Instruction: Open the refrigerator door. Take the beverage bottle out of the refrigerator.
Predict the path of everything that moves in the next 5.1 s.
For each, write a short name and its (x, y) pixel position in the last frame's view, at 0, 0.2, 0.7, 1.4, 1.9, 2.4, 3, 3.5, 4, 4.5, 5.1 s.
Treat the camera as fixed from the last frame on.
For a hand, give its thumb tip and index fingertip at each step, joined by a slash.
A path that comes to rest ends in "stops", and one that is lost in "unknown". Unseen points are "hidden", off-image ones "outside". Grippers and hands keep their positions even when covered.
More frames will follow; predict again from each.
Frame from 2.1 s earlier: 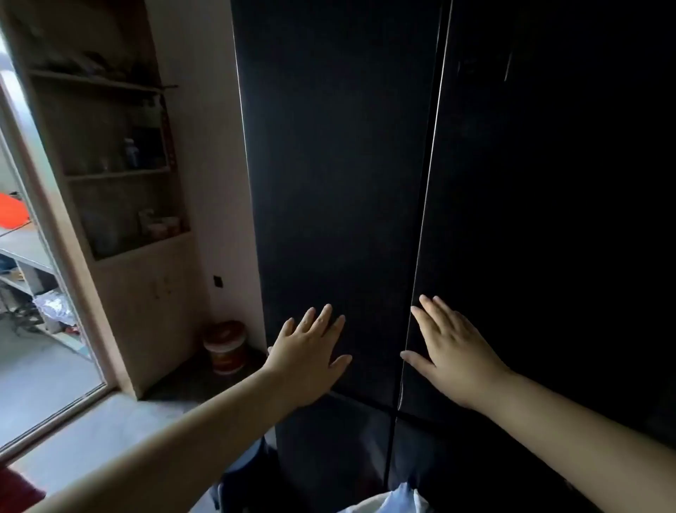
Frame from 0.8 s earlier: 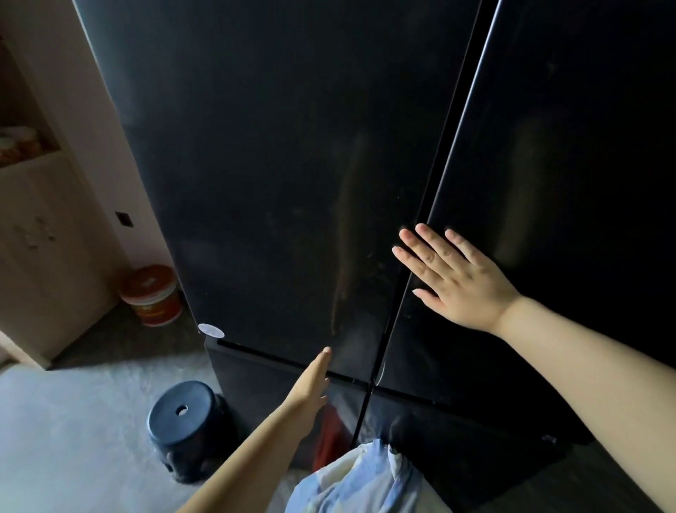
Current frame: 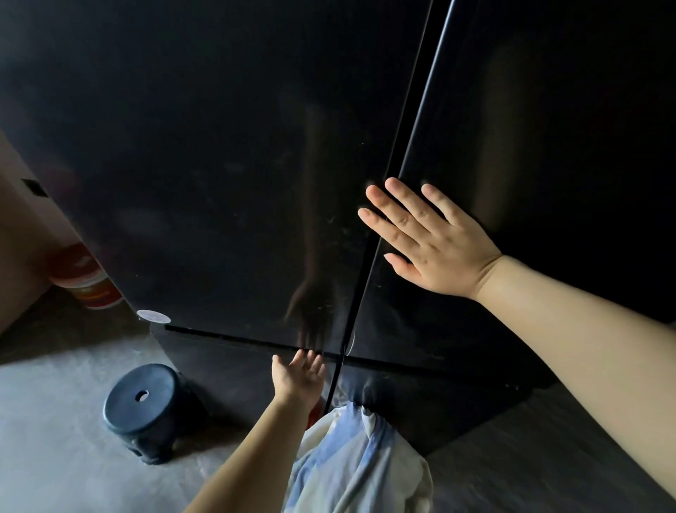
black refrigerator door: (227, 116) (229, 129) (224, 131) (225, 148) (206, 111) (180, 70) outside (88, 21) outside outside outside
left hand: (282, 353)/(308, 352) (279, 349)/(306, 345) (277, 348)/(303, 345) (272, 357)/(301, 352) (257, 367)/(295, 366) (251, 301)/(254, 295) (342, 242)/(368, 190) (222, 351)/(258, 306) outside outside outside
right hand: (383, 246)/(365, 203) (384, 244)/(364, 203) (385, 245)/(365, 203) (384, 252)/(362, 209) (365, 294)/(389, 229) (346, 307)/(370, 235) (350, 317)/(372, 235) (308, 357)/(325, 281) (121, 512)/outside (102, 500)/(61, 448) (98, 445)/(33, 405)

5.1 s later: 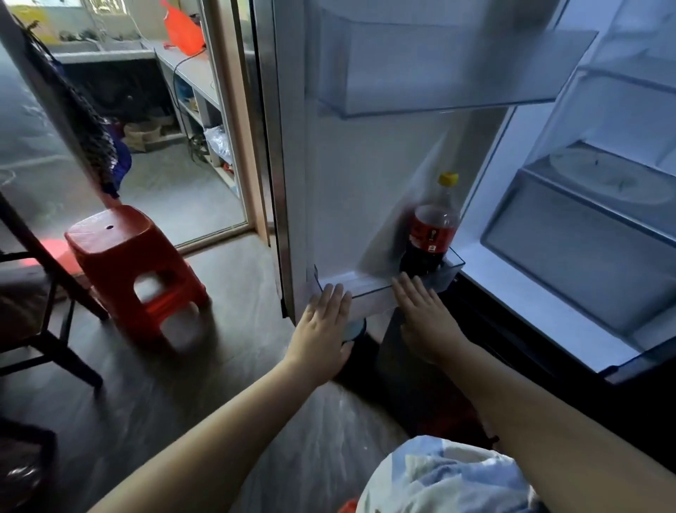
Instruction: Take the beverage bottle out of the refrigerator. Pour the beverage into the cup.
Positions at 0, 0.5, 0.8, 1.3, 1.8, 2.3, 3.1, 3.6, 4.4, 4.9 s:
black refrigerator door: (396, 106) (379, 90) (382, 83) (390, 65) (390, 65) (390, 65) (390, 65) (390, 65) (390, 65) hidden
cola bottle with red label: (431, 233) (431, 233) (431, 233) (407, 203) (409, 214) (406, 197) (597, 414) hidden hidden hidden
yellow bottle cap: (449, 179) (449, 179) (449, 179) (422, 155) (427, 170) (441, 144) hidden hidden hidden hidden
left hand: (352, 333)/(344, 287) (319, 284)/(305, 240) (322, 282)/(304, 240) (320, 286)/(303, 243) (318, 285)/(303, 240) (325, 285)/(304, 243) (456, 346)/(370, 255) (371, 483)/(257, 416) outside outside
right hand: (404, 317)/(395, 272) (367, 290)/(357, 247) (385, 240)/(384, 209) (418, 187)/(421, 163) (426, 189)/(432, 181) (431, 172)/(438, 149) (471, 231)/(472, 178) (303, 488)/(292, 377) unknown

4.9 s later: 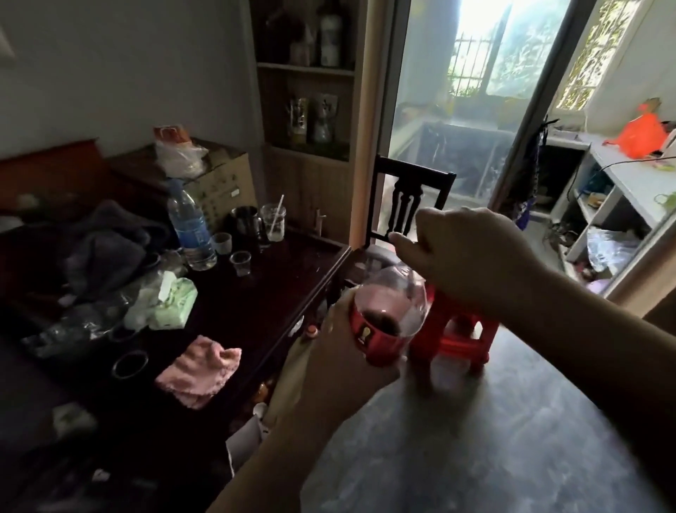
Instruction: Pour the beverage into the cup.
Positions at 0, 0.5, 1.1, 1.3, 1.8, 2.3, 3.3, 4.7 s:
cola bottle with red label: (386, 315) (381, 253) (351, 242) (325, 232) (285, 222) (264, 215) (254, 221) (258, 234)
yellow bottle cap: hidden hidden hidden hidden hidden (259, 184) (250, 191) (264, 198)
left hand: (409, 363)/(370, 287) (394, 292)/(360, 236) (365, 270)/(326, 235) (341, 256)/(304, 228) (301, 247)/(268, 220) (279, 235)/(246, 213) (268, 238)/(230, 227) (275, 242)/(242, 227)
right hand: (389, 233)/(426, 240) (369, 199)/(391, 190) (344, 197)/(354, 197) (315, 189)/(326, 192) (277, 186)/(285, 188) (261, 184)/(256, 187) (251, 187)/(244, 193) (268, 199)/(259, 196)

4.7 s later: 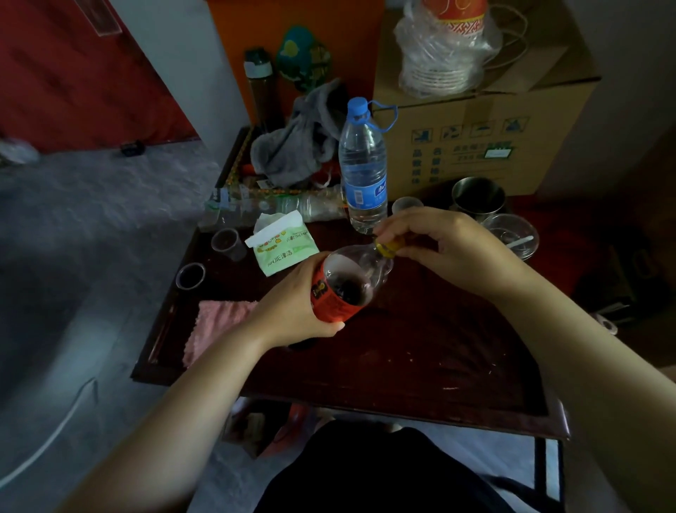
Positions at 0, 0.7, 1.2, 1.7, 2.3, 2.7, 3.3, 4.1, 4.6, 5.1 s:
cola bottle with red label: (341, 286) (337, 293) (335, 301) (331, 290) (321, 288) (324, 285) (324, 281) (321, 280) (319, 281) (312, 287)
yellow bottle cap: (388, 246) (378, 245) (375, 258) (419, 246) (445, 264) (450, 263) (454, 263) (454, 264) (452, 267) (445, 270)
left hand: (345, 325)/(336, 253) (343, 333)/(330, 261) (340, 342)/(327, 266) (337, 327)/(324, 264) (324, 317)/(318, 266) (325, 313)/(319, 261) (323, 308)/(318, 254) (319, 306)/(316, 255) (318, 309)/(312, 252) (312, 314)/(307, 260)
right hand: (397, 253)/(379, 236) (372, 250)/(370, 231) (378, 267)/(361, 244) (415, 258)/(400, 233) (438, 273)/(432, 252) (443, 275)/(437, 252) (446, 273)/(440, 252) (447, 273)/(441, 252) (444, 276)/(438, 256) (438, 279)/(432, 258)

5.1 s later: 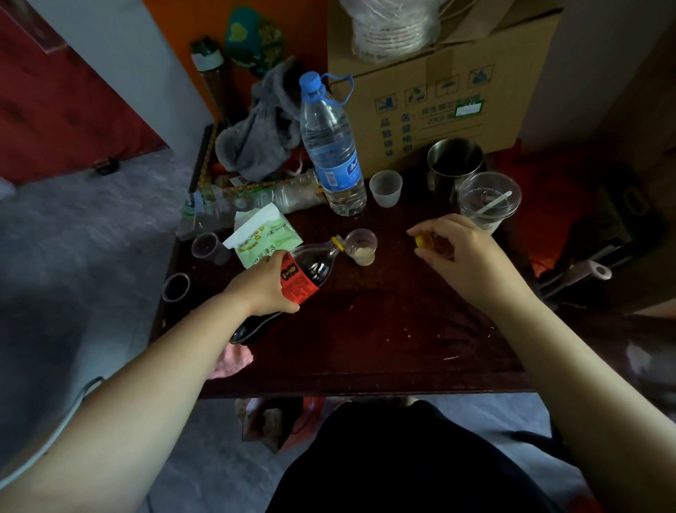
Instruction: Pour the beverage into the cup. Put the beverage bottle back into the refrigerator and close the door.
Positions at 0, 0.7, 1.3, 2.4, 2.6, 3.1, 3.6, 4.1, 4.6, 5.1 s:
cola bottle with red label: (297, 279) (303, 276) (305, 272) (323, 296) (317, 302) (291, 302) (254, 363) outside hidden hidden
yellow bottle cap: (424, 241) (424, 241) (426, 239) (363, 242) (347, 250) (311, 264) (261, 362) outside hidden hidden
left hand: (300, 307)/(288, 253) (304, 304)/(292, 250) (307, 301)/(295, 248) (331, 332)/(310, 265) (325, 339)/(302, 269) (294, 343)/(279, 268) (241, 408)/(253, 319) outside unknown
right hand: (417, 251)/(409, 231) (418, 252)/(410, 231) (419, 249)/(411, 228) (361, 254)/(352, 228) (348, 262)/(335, 236) (291, 255)/(325, 257) (276, 387)/(258, 335) unknown

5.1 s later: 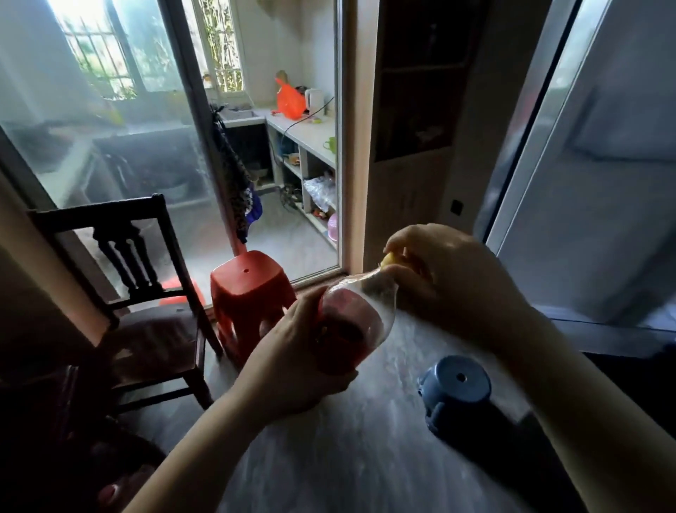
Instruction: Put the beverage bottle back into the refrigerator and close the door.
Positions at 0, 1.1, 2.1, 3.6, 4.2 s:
black refrigerator door: (602, 164) (602, 164) (602, 164) (602, 164) (624, 168)
cola bottle with red label: (349, 326) (656, 333) outside (652, 275) (661, 285)
yellow bottle cap: (394, 262) hidden outside outside outside
left hand: (358, 374)/(336, 281) outside/(653, 285) outside (573, 347)/(574, 302) (559, 371)/(559, 323)
right hand: (372, 267)/(389, 254) outside outside (670, 275)/outside (629, 364)/(622, 324)

